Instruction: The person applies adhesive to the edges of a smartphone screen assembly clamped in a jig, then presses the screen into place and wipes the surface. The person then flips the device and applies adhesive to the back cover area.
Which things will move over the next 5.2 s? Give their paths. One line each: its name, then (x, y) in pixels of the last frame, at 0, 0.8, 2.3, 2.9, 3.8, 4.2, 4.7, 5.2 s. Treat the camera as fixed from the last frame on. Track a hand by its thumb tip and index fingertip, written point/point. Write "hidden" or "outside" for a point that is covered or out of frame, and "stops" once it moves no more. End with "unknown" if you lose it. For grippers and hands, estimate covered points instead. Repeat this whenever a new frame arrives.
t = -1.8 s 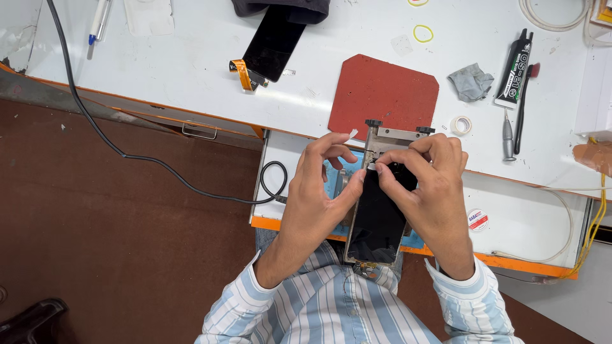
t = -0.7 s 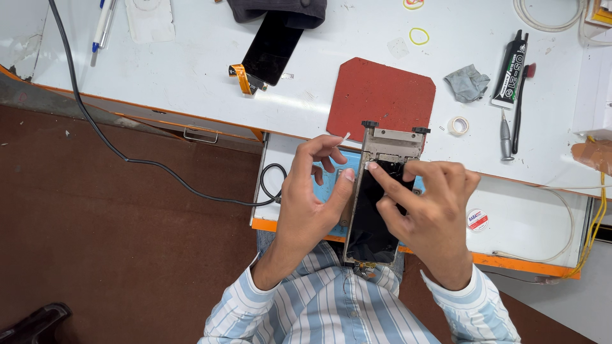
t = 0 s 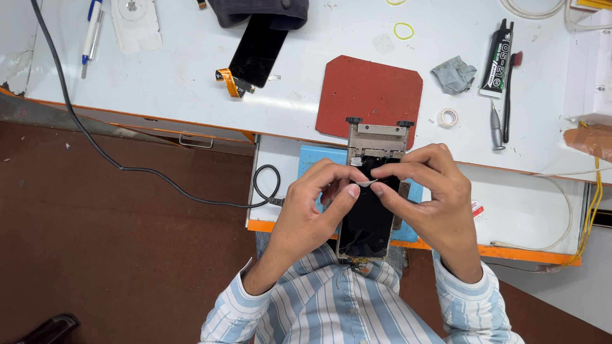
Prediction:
small strip of clear tape: (367, 183) (356, 164) (366, 155) (363, 157) stops
left hand: (355, 190)/(362, 183) (342, 179)/(341, 162) (355, 184)/(357, 156) (352, 186)/(356, 158) (365, 241)/(366, 190) (364, 239)/(365, 188) (364, 241)/(363, 189) (365, 246)/(363, 196)
right hand: (373, 191)/(379, 170) (370, 182)/(367, 165) (375, 175)/(380, 153) (370, 190)/(368, 162) (361, 249)/(376, 193) (361, 247)/(375, 193) (358, 248)/(374, 192) (394, 227)/(407, 210)

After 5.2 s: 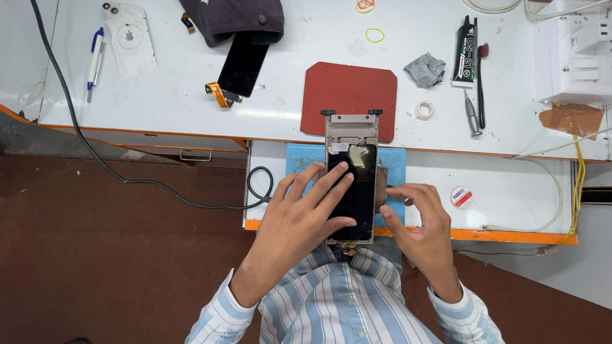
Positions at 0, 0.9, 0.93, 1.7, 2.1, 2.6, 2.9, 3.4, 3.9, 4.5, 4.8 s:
phone screen assembly with metal back: (353, 194) (353, 194) (353, 194) (353, 194) (353, 194) (355, 194) (362, 193) (371, 194) (361, 194) (359, 195) (352, 192)
small round spool with red and white label: (461, 198) (461, 198) (461, 198) (462, 199) (460, 195) (454, 192) (448, 196) stops
left hand: (352, 227)/(346, 180) (351, 223)/(347, 179) (351, 224)/(347, 180) (358, 221)/(352, 184) (353, 221)/(344, 186) (354, 217)/(352, 186) (360, 216)/(358, 184) (371, 225)/(365, 183) (343, 203)/(334, 180) (340, 196)/(331, 167) (345, 199)/(337, 170)
right hand: (379, 208)/(390, 191) (385, 214)/(391, 204) (383, 212)/(389, 204) (454, 209)/(470, 185) (451, 208)/(467, 184) (443, 201)/(462, 181) (432, 201)/(448, 188) (382, 239)/(393, 234) (346, 257)/(351, 245) (349, 254)/(355, 235) (346, 244)/(351, 229)

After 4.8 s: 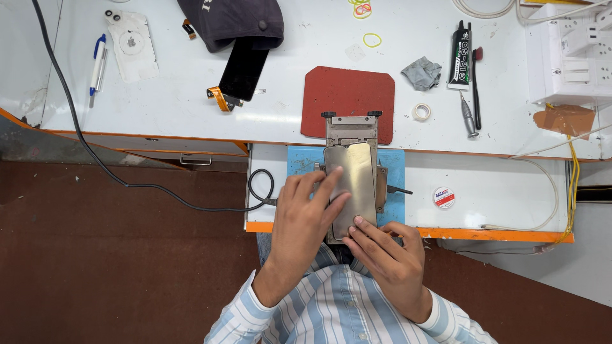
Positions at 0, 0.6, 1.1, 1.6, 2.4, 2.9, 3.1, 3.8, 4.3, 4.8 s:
grey wiping cloth: (421, 74) (421, 74) (421, 74) (421, 74) (421, 74) (415, 67) (384, 132) (353, 144) (351, 187) (356, 200)
left hand: (345, 198)/(337, 170) (350, 200)/(351, 172) (350, 196)/(350, 175) (347, 188)/(349, 162) (271, 181)/(275, 178) (254, 180)/(252, 176) (259, 180)/(251, 169) (267, 191)/(258, 177) (292, 105)/(317, 106) (288, 110)/(327, 114)
right hand: (347, 244)/(352, 228) (346, 250)/(351, 238) (341, 248)/(347, 237) (347, 228)/(349, 203) (455, 162)/(459, 162) (419, 71)/(412, 60) (402, 143)/(391, 134) (371, 176)/(343, 157) (369, 229)/(343, 207) (368, 245)/(345, 222)

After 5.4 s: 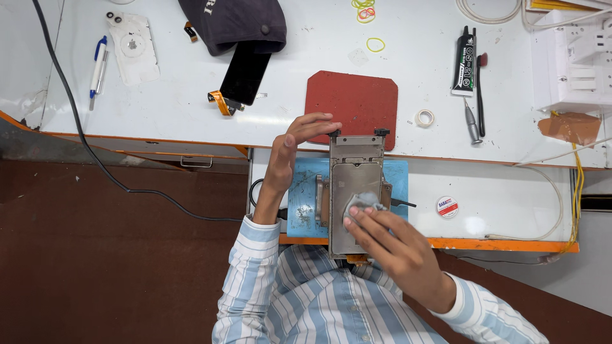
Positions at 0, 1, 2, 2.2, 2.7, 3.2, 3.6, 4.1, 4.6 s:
grey wiping cloth: (363, 204) (375, 163) (419, 56) stops
small round spool with red and white label: (447, 207) (447, 207) (447, 193) (420, 214) (369, 230) (296, 216) (279, 206) (253, 191) hidden
left hand: (292, 139)/(335, 131) (289, 146)/(333, 135) (385, 212)/(376, 178) (431, 235)/(413, 169) (370, 240)/(391, 188) (329, 220)/(317, 212) (308, 200)/(301, 200) (279, 180)/(274, 183) (297, 203)/(289, 193)
right hand: (364, 240)/(349, 220) (377, 189)/(365, 172) (432, 208)/(474, 175) (398, 231)/(457, 200) (435, 224)/(427, 246) (532, 223)/(501, 247) (526, 196)/(516, 208) (548, 196)/(543, 206) (448, 182)/(455, 190)

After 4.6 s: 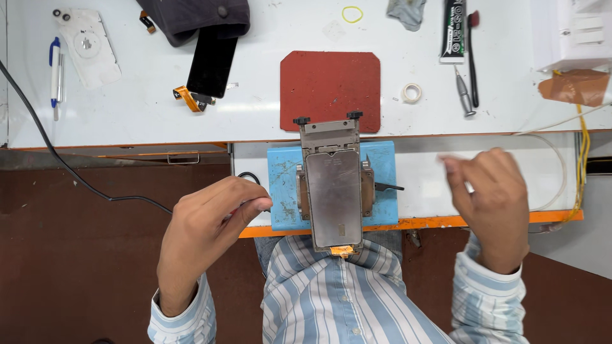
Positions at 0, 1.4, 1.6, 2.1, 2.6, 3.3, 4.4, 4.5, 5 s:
small round spool with red and white label: hidden (256, 152) (254, 154) (247, 149) (244, 149) (237, 165) (231, 199) (231, 200) (235, 207)
left hand: (270, 204)/(262, 193) (286, 157)/(272, 164) (283, 159)/(271, 167) (268, 149)/(269, 160) (259, 149)/(262, 155) (270, 168)/(260, 174) (260, 194)/(259, 201) (259, 195)/(258, 201) (263, 201)/(261, 207)
right hand: (444, 161)/(453, 169) (427, 150)/(456, 180) (424, 149)/(454, 180) (424, 152)/(457, 182) (424, 157)/(455, 189) (429, 140)/(474, 168) (429, 111)/(475, 140) (428, 110)/(475, 136) (414, 106)/(459, 132)

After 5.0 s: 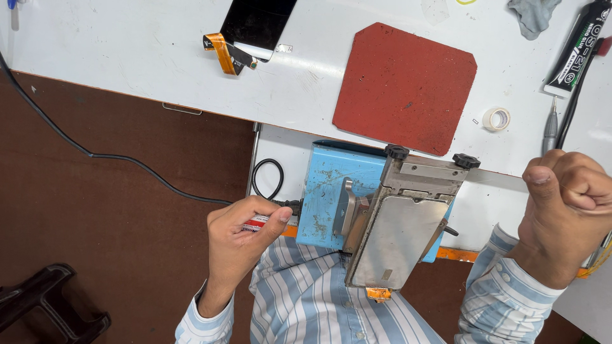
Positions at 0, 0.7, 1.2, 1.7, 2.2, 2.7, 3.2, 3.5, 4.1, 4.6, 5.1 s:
small round spool with red and white label: (256, 225) (260, 243) (259, 254) (271, 249) (286, 237) (300, 235) (286, 249) hidden hidden hidden hidden
left hand: (287, 214)/(282, 217) (289, 234)/(287, 237) (285, 249)/(281, 254) (296, 245)/(291, 251) (312, 234)/(303, 242) (320, 230)/(318, 216) (309, 254)/(309, 242) (297, 269)/(301, 258) (293, 266)/(297, 257) (307, 252)/(313, 241) (328, 226)/(337, 214)
right hand: (524, 165)/(564, 215) (504, 165)/(556, 216) (495, 170)/(547, 223) (508, 179)/(560, 231) (536, 185)/(581, 240) (569, 174)/(611, 226) (531, 166)/(580, 216) (501, 171)/(562, 213) (502, 177)/(554, 224) (530, 182)/(569, 231) (577, 188)/(605, 236)

